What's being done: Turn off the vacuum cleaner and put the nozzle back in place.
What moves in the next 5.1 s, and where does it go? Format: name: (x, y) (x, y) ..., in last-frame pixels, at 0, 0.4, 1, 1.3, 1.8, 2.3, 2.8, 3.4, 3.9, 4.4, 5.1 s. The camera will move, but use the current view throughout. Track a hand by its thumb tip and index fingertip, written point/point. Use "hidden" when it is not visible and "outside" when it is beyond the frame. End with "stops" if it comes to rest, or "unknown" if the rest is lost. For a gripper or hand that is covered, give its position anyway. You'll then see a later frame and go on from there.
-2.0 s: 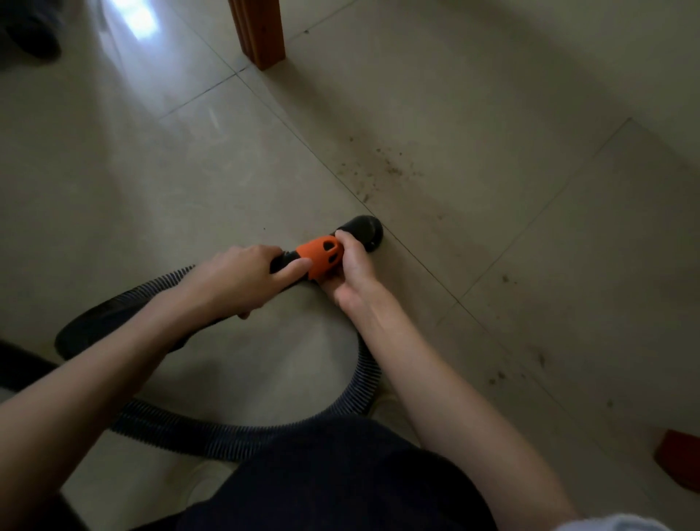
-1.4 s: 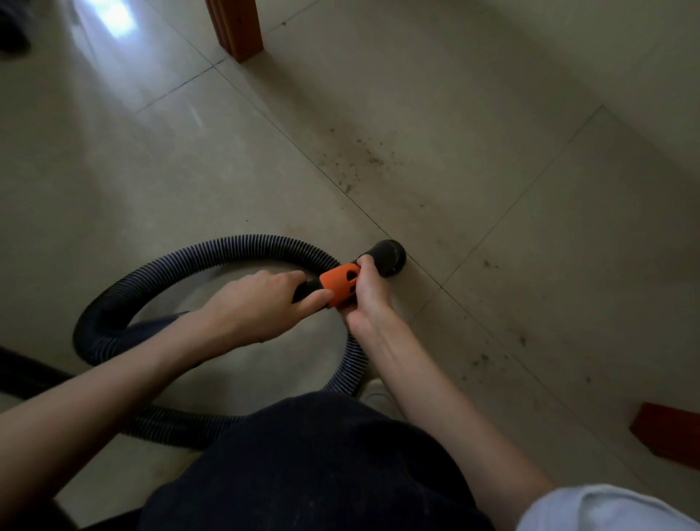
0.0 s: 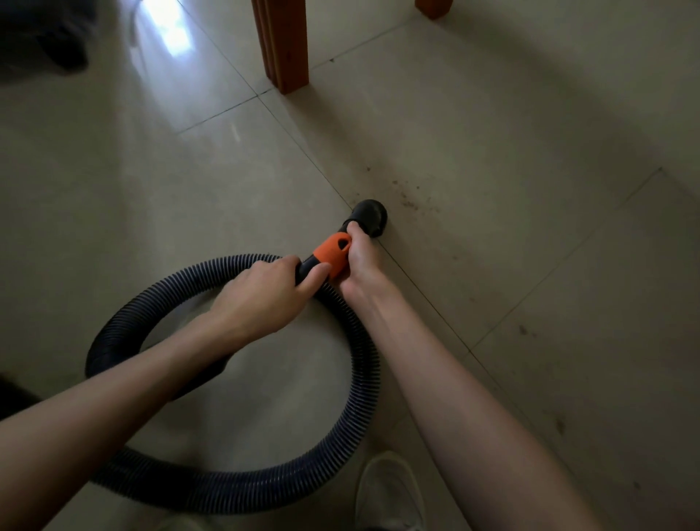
black and orange vacuum hose handle with round brush nozzle: (331, 253) (314, 222) (305, 206) (309, 222) (284, 197) (354, 235) (351, 230) (329, 203) (328, 186) (338, 188) (333, 211)
left hand: (330, 262)/(298, 286) (313, 228)/(285, 257) (303, 213)/(278, 237) (309, 232)/(281, 257) (281, 200)/(259, 230) (355, 241)/(318, 257) (357, 236)/(331, 263) (327, 205)/(310, 233) (327, 190)/(312, 220) (338, 193)/(321, 220) (335, 218)/(312, 246)
right hand: (342, 226)/(331, 243) (326, 197)/(322, 214) (316, 182)/(308, 200) (318, 199)/(310, 215) (292, 171)/(286, 185) (370, 208)/(343, 230) (357, 203)/(344, 225) (338, 179)/(319, 206) (337, 165)/(316, 182) (354, 172)/(328, 186) (353, 196)/(327, 207)

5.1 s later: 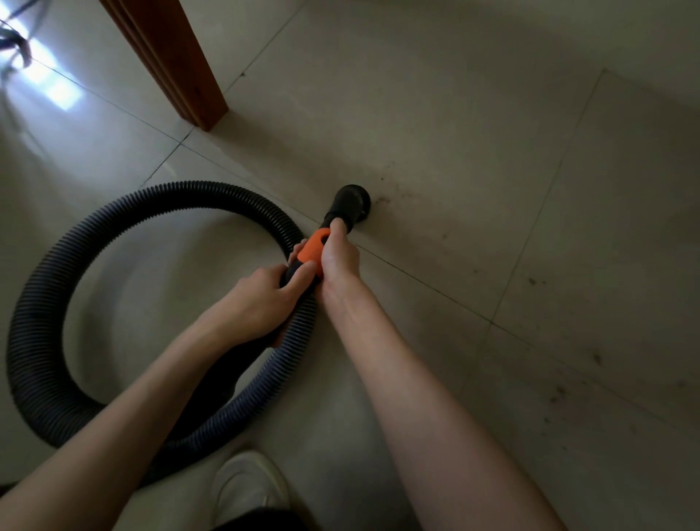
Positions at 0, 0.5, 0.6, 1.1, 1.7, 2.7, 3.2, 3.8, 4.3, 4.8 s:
black and orange vacuum hose handle with round brush nozzle: (313, 249) (355, 241) (354, 235) (358, 192) (338, 216) (358, 255) (328, 295) (321, 261) (295, 254) (299, 308)
left hand: (320, 261)/(306, 294) (362, 254)/(339, 285) (361, 247)/(338, 278) (369, 201)/(344, 238) (349, 226)/(333, 262) (355, 265)/(339, 285) (326, 295)/(312, 316) (333, 265)/(316, 284) (309, 256)/(284, 279) (312, 310)/(293, 325)
right hand: (326, 223)/(304, 243) (366, 217)/(342, 237) (365, 211)/(343, 229) (366, 172)/(353, 187) (351, 194)/(328, 212) (380, 219)/(352, 238) (363, 251)/(343, 266) (345, 223)/(336, 242) (314, 215)/(301, 234) (328, 265)/(310, 278)

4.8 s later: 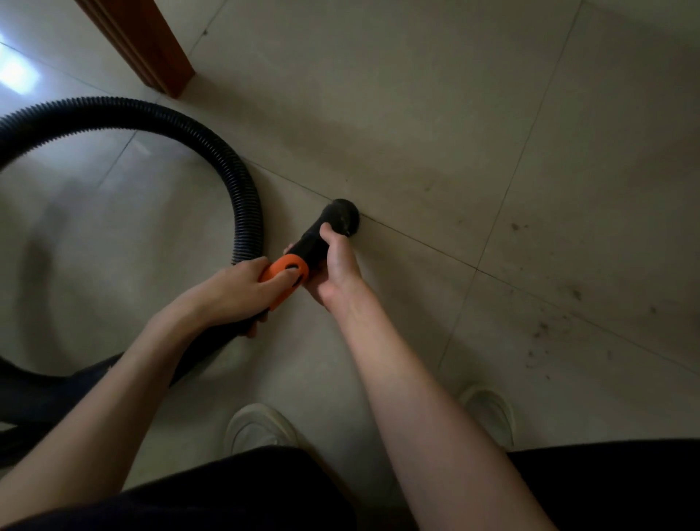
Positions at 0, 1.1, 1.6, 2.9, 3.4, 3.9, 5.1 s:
black and orange vacuum hose handle with round brush nozzle: (289, 268) (378, 272) (382, 221) (441, 229) (451, 225) (479, 241) (528, 262)
left hand: (300, 267)/(284, 284) (399, 267)/(377, 289) (400, 214)/(377, 239) (461, 223)/(430, 252) (476, 220)/(443, 248) (507, 238)/(470, 263) (567, 259)/(526, 281)
right hand: (313, 225)/(298, 240) (409, 231)/(390, 249) (407, 189)/(388, 205) (460, 201)/(440, 217) (481, 200)/(453, 215) (508, 218)/(478, 232) (558, 243)/(526, 250)

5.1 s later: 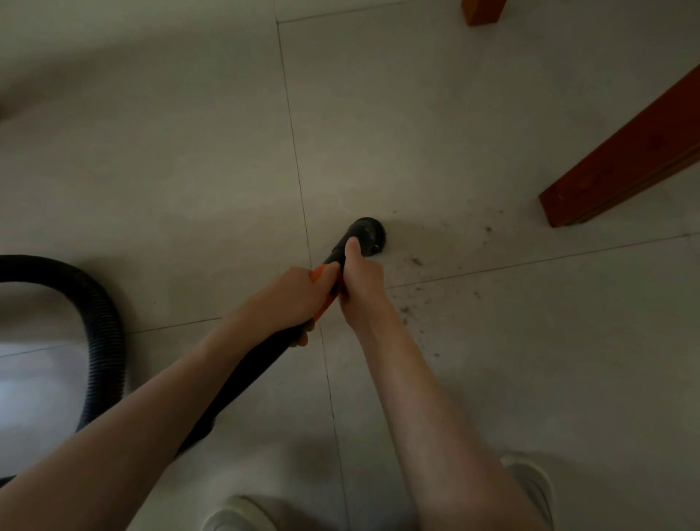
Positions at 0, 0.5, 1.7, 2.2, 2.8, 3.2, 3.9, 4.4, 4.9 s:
black and orange vacuum hose handle with round brush nozzle: (327, 279) (346, 253) (258, 357) (269, 353) (308, 333) (344, 319) (376, 289) (410, 256) (436, 269)
left hand: (340, 264)/(323, 305) (358, 237)/(341, 278) (266, 336)/(254, 371) (283, 331)/(266, 368) (325, 310)/(304, 345) (366, 298)/(341, 334) (400, 266)/(375, 303) (436, 235)/(405, 271) (467, 247)/(435, 284)
right hand: (345, 243)/(338, 259) (362, 217)/(355, 235) (276, 301)/(284, 316) (289, 298)/(297, 314) (332, 281)/(331, 295) (368, 267)/(369, 286) (399, 239)/(397, 258) (432, 211)/(424, 230) (463, 224)/(449, 245)

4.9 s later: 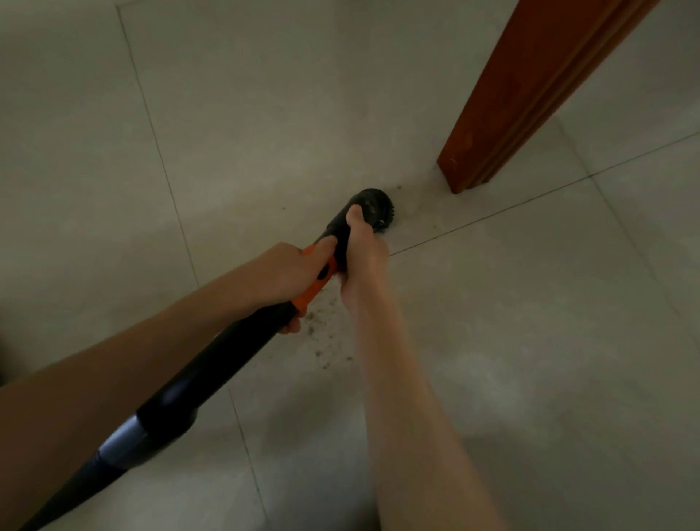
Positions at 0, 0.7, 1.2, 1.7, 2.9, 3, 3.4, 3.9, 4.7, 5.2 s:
black and orange vacuum hose handle with round brush nozzle: (322, 269) (352, 241) (388, 249) (382, 209) (389, 213) (385, 224) (413, 277) (487, 276) (428, 430) (501, 461)
left hand: (340, 241)/(314, 289) (373, 202)/(346, 256) (407, 213)/(379, 265) (399, 170)/(382, 229) (414, 169)/(395, 231) (407, 178)/(389, 240) (420, 258)/(404, 309) (490, 300)/(473, 325) (427, 467)/(408, 494) (488, 521)/(456, 521)
right hand: (345, 211)/(344, 235) (361, 194)/(356, 213) (399, 204)/(392, 221) (388, 160)/(386, 181) (404, 164)/(394, 185) (398, 172)/(388, 194) (427, 228)/(414, 241) (499, 219)/(478, 236) (445, 342)/(441, 357) (511, 372)/(498, 390)

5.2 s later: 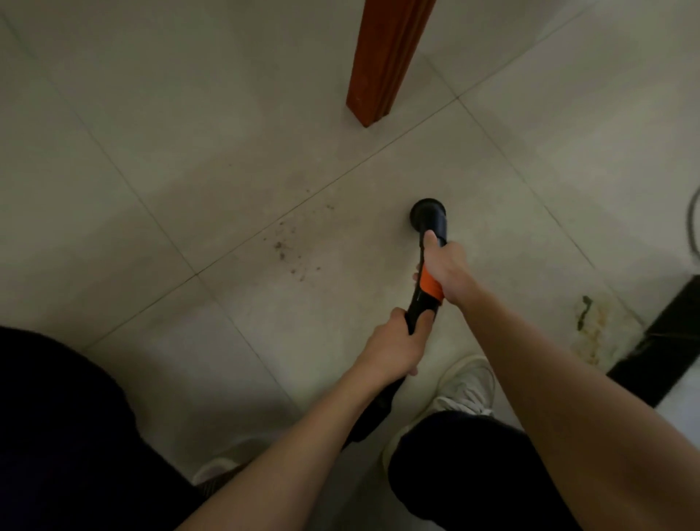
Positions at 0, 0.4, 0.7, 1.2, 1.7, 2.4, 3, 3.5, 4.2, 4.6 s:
black and orange vacuum hose handle with round brush nozzle: (431, 285) (387, 329) (359, 293) (275, 343) (254, 360) (141, 399) (122, 417) (35, 487) (207, 360) (243, 319)
left hand: (428, 309)/(413, 326) (389, 343)/(386, 369) (368, 321)/(350, 333) (276, 346)/(272, 370) (251, 346)/(259, 375) (132, 388)/(152, 418) (110, 407)/(133, 446) (7, 482)/(52, 513) (197, 356)/(208, 385) (238, 310)/(245, 347)
right hand: (427, 233)/(423, 251) (372, 275)/(372, 294) (347, 240)/(353, 255) (271, 286)/(277, 305) (255, 305)/(270, 323) (125, 353)/(157, 366) (99, 374)/(133, 385) outside/(52, 443) (187, 315)/(210, 333) (227, 275)/(246, 293)

